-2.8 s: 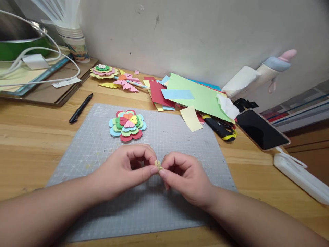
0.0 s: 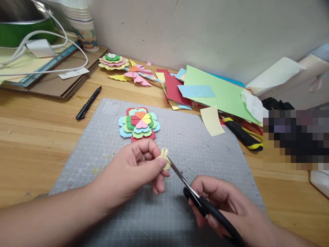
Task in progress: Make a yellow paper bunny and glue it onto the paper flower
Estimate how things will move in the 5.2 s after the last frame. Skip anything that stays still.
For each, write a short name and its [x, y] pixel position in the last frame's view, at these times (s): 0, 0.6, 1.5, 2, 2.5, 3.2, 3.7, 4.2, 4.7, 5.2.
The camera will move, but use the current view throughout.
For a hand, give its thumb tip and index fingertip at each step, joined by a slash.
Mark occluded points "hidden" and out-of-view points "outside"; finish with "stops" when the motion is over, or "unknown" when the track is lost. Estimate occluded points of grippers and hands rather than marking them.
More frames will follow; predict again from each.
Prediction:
small yellow paper bunny: [165, 159] [164, 159] [163, 159] [164, 161] [161, 157] [160, 156] [161, 156] [161, 156] [161, 156] [160, 153]
left hand: [177, 162]/[159, 164] [176, 161]/[158, 163] [175, 161]/[158, 163] [174, 165]/[158, 164] [172, 161]/[155, 160] [170, 158]/[154, 159] [169, 157]/[154, 160] [167, 156]/[156, 159] [168, 155]/[156, 158] [164, 154]/[154, 156]
right hand: [193, 219]/[195, 211] [194, 218]/[193, 211] [193, 216]/[193, 211] [192, 216]/[194, 211] [192, 216]/[194, 210] [192, 217]/[193, 211] [192, 215]/[194, 211] [192, 214]/[196, 212] [193, 214]/[198, 213] [197, 206]/[202, 205]

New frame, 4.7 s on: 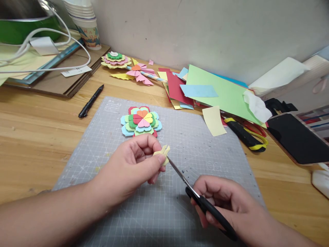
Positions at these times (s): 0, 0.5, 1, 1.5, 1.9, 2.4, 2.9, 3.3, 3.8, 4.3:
small yellow paper bunny: [163, 154] [162, 152] [167, 172] [166, 185] [165, 188] [167, 183] [171, 168] [170, 174] [171, 180] [171, 180]
black-handled scissors: [198, 196] [203, 192] [217, 199] [219, 210] [218, 213] [221, 224] [218, 188] [220, 196] [220, 202] [220, 202]
left hand: [170, 154]/[158, 157] [166, 152]/[157, 155] [168, 171]/[158, 174] [166, 186]/[156, 185] [166, 188]/[154, 186] [170, 181]/[159, 181] [177, 166]/[166, 171] [177, 179]/[162, 177] [176, 186]/[163, 183] [181, 186]/[164, 181]
right hand: [194, 213]/[199, 212] [199, 205]/[203, 204] [242, 209]/[224, 217] [241, 224]/[226, 226] [236, 228]/[225, 229] [247, 243]/[229, 231] [236, 205]/[222, 199] [235, 208]/[224, 204] [224, 213]/[228, 211] [225, 214]/[229, 212]

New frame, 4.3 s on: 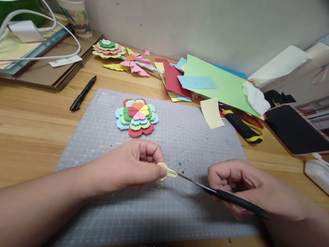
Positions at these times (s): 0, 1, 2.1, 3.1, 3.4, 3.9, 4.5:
small yellow paper bunny: [166, 172] [168, 165] [167, 160] stops
black-handled scissors: [215, 192] [210, 187] [203, 184] [199, 184] stops
left hand: [176, 177]/[159, 173] [173, 163]/[162, 169] [173, 160]/[160, 165] stops
right hand: [220, 203]/[224, 201] [214, 198]/[216, 196] [215, 199]/[202, 193] [211, 199]/[199, 194] [208, 199]/[198, 193] [211, 195]/[197, 194] [209, 193]/[199, 193]

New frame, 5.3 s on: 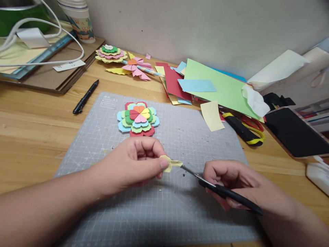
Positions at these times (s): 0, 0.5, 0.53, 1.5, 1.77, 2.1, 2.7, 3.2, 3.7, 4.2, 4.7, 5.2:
black-handled scissors: [213, 187] [209, 184] [209, 184] [207, 180] [207, 181] [208, 181] [207, 180] [207, 178] [204, 180] stops
left hand: [174, 164]/[161, 168] [173, 159]/[161, 166] [173, 159]/[162, 166] [175, 164]/[164, 169] [174, 163]/[163, 170] [174, 163]/[164, 169] [173, 164]/[165, 169] [172, 160]/[166, 165] [173, 163]/[168, 165] [171, 161]/[167, 163] [177, 166]/[168, 167] [175, 167]/[169, 169]
right hand: [218, 197]/[215, 193] [210, 194]/[216, 191] [210, 194]/[216, 191] [213, 193]/[216, 188] [215, 194]/[216, 190] [213, 193]/[215, 188] [212, 191]/[215, 188] [214, 188]/[217, 186] [209, 189]/[213, 187] [209, 188]/[211, 185] stops

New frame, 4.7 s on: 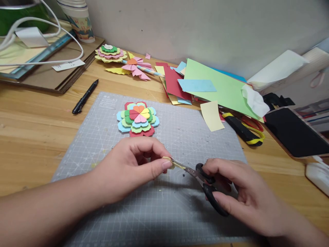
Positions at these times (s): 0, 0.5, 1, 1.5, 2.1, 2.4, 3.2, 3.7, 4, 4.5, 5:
small yellow paper bunny: [172, 163] [172, 164] [171, 162] [172, 162] [168, 159] [163, 159] [171, 157] [171, 156] [179, 155] [196, 151] [188, 153]
black-handled scissors: [203, 180] [203, 181] [202, 182] [208, 170] [204, 145] [203, 172] [201, 142] [197, 142] [199, 140] stops
left hand: [177, 167]/[168, 168] [176, 167]/[169, 170] [172, 165]/[168, 167] [173, 164]/[168, 167] [173, 158]/[162, 163] [167, 158]/[156, 160] [174, 156]/[166, 163] [174, 160]/[169, 159] [186, 160]/[170, 149] [199, 154]/[183, 157] [194, 158]/[179, 161]
right hand: [209, 189]/[208, 184] [208, 191]/[209, 185] [208, 191]/[212, 189] [210, 178]/[211, 177] [205, 153]/[202, 155] [219, 175]/[199, 188] [202, 153]/[205, 146] [202, 154]/[204, 136] [199, 162]/[197, 159] [204, 156]/[202, 162] [195, 156]/[190, 162]

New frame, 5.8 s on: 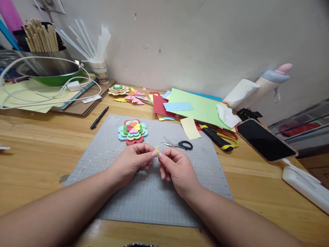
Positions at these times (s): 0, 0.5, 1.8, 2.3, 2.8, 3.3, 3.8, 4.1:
small yellow paper bunny: [157, 152] [149, 151] [151, 152] [150, 155] [150, 155] [153, 158] [154, 160] [155, 161]
black-handled scissors: [178, 146] [177, 149] [177, 157] [177, 176] [177, 176] [172, 173] [169, 174] [170, 175]
left hand: [159, 154]/[153, 155] [153, 152]/[145, 153] [155, 152]/[148, 154] [152, 155]/[146, 155] [153, 155]/[146, 156] [155, 160]/[150, 159] [157, 161]/[151, 161] [158, 162]/[152, 161]
right hand: [157, 152]/[160, 161] [183, 146]/[185, 147] [175, 164]/[171, 167] [171, 186]/[179, 187] [172, 187]/[178, 187] [166, 177]/[174, 183] [162, 179]/[170, 184] [161, 180]/[170, 184]

